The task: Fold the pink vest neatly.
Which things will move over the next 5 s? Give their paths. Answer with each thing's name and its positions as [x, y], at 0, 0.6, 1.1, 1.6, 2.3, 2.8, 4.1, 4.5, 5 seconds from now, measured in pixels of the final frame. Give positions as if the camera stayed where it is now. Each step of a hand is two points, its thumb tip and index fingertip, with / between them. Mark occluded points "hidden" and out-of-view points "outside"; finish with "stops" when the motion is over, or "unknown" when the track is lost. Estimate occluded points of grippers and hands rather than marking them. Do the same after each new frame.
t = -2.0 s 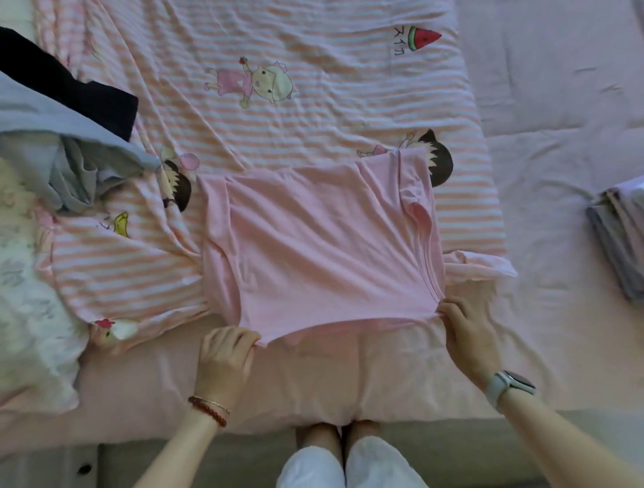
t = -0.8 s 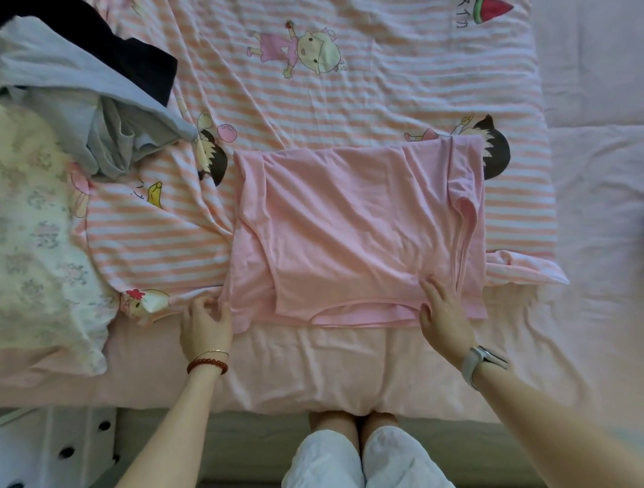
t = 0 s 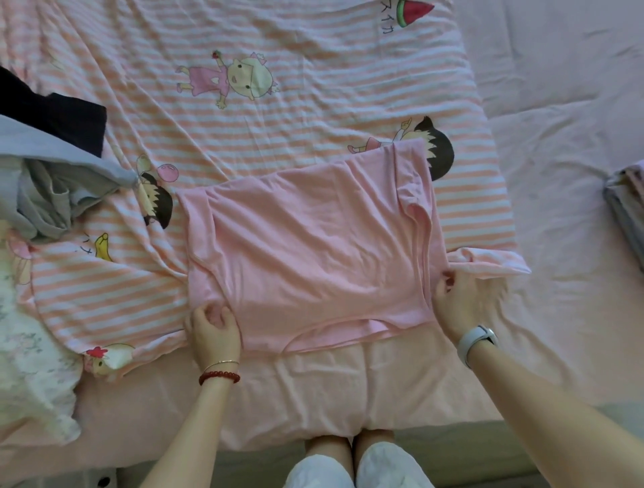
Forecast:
pink top: [314, 252] [317, 258] [315, 253] [318, 255] [312, 244] [312, 244] [247, 362] [116, 334] outside
left hand: [222, 310]/[213, 304] [183, 191]/[183, 196] [152, 206]/[155, 205] [210, 194]/[213, 184] [158, 171]/[156, 175] [177, 180]/[175, 184] [179, 287]/[230, 262] unknown
right hand: [444, 281]/[439, 276] [403, 143]/[406, 158] [449, 136]/[446, 133] [394, 153]/[389, 149] [439, 131]/[443, 138] [417, 140]/[419, 150] [313, 193]/[255, 120] [196, 235]/[152, 215] [125, 260]/[122, 258]

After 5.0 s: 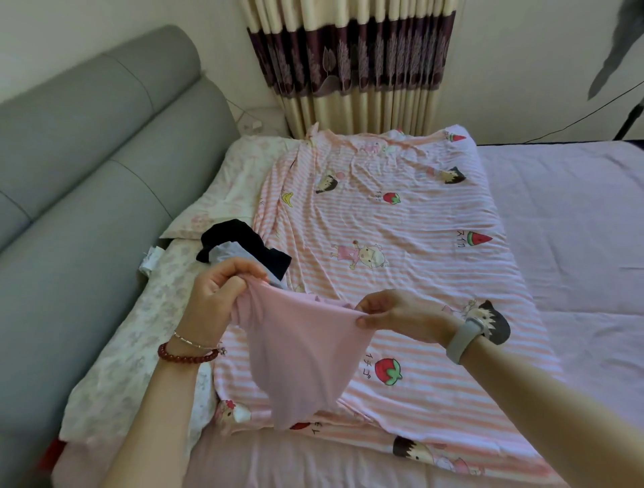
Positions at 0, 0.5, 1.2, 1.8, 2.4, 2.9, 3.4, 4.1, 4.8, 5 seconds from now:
pink top: [300, 347] [340, 328] [430, 344] [397, 310] [397, 315] [397, 332] [395, 333] [398, 324] [392, 374] [393, 372]
left hand: [243, 283]/[268, 276] [256, 287]/[281, 279] [312, 251]/[340, 233] [358, 291]/[355, 282] [359, 341]/[356, 349] [363, 276]/[357, 270] [355, 256]/[354, 259] [374, 278]/[371, 272] [361, 391]/[363, 379] [387, 365]/[389, 343]
right hand: [354, 324]/[357, 322] [434, 287]/[436, 283] [512, 243]/[520, 229] [441, 298]/[440, 281] [447, 351]/[447, 359] [437, 295]/[435, 285] [434, 264]/[433, 265] [442, 286]/[441, 283] [440, 409]/[432, 397] [410, 369]/[406, 350]

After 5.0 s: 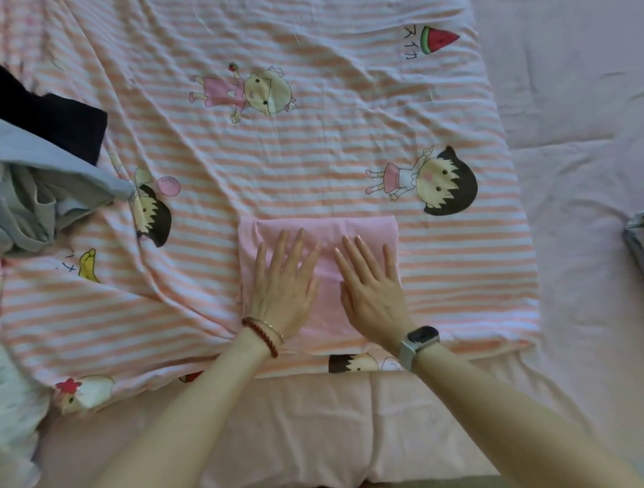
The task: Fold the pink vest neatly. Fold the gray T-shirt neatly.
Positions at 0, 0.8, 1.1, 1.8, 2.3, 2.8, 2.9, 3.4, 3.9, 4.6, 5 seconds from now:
pink top: [322, 277] [322, 277] [328, 308] outside outside outside outside stops
left hand: [312, 276]/[312, 243] [269, 262]/[244, 249] [279, 287]/[265, 282] outside outside outside outside outside [559, 433]/[485, 377] outside outside
right hand: [346, 277]/[338, 248] [383, 268]/[385, 267] [401, 291]/[398, 291] outside outside outside outside outside outside [87, 457]/[80, 401] [29, 242]/[44, 226]

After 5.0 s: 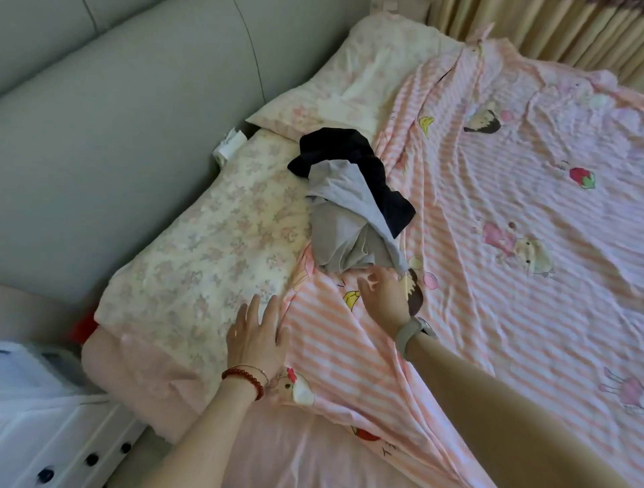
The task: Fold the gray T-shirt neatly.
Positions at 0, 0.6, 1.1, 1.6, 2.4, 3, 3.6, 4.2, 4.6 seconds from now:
gray T-shirt with dog print: [349, 221] [357, 247] outside hidden hidden hidden hidden hidden hidden
left hand: [283, 321]/[273, 290] [309, 301]/[298, 273] outside unknown
right hand: [361, 278]/[365, 269] [367, 274]/[374, 289] outside unknown

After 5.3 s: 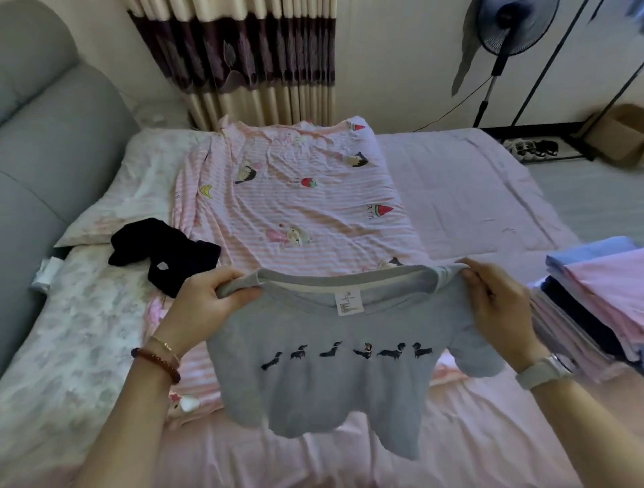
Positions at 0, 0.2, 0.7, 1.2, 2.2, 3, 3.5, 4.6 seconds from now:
gray T-shirt with dog print: [344, 362] [335, 339] [332, 329] [336, 325] [335, 324] [339, 327] [337, 330] [331, 333]
left hand: [262, 288]/[260, 284] [277, 253]/[265, 259] [273, 328]/[272, 327] [285, 378]/[279, 386] [374, 313]/[371, 293] [368, 308]/[367, 291] [323, 290]/[324, 286] [268, 300]/[269, 299]
right hand: [468, 264]/[457, 262] [410, 232]/[410, 230] [381, 319]/[382, 312] [397, 373]/[400, 382] [420, 282]/[419, 284] [412, 291]/[410, 296] [373, 320]/[366, 307] [346, 294]/[344, 291]

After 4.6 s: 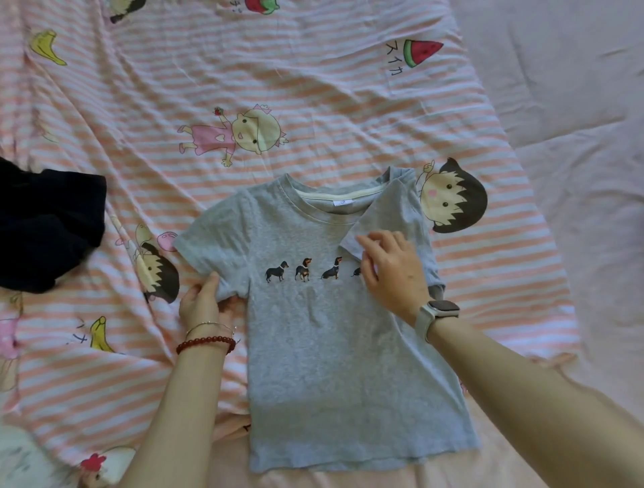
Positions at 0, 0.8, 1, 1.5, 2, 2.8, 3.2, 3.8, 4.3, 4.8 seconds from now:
gray T-shirt with dog print: [342, 322] [353, 324] [355, 321] [356, 318] [359, 351] [354, 391] [356, 401] [353, 364] [342, 257] [338, 257]
left hand: [219, 275]/[221, 275] [301, 288]/[297, 275] [303, 257]/[297, 224] [299, 197]/[288, 186] [279, 260]/[277, 257] [280, 473]/[290, 478] [282, 364]/[269, 333] [260, 326]/[246, 333] [242, 199]/[238, 202] [249, 199]/[248, 206]
right hand: [364, 253]/[358, 240] [384, 242]/[381, 220] [339, 288]/[331, 268] [389, 188]/[393, 181] [425, 257]/[429, 253] [458, 486]/[438, 468] [434, 361]/[432, 332] [441, 306]/[451, 314] [412, 193]/[419, 196] [391, 184]/[400, 195]

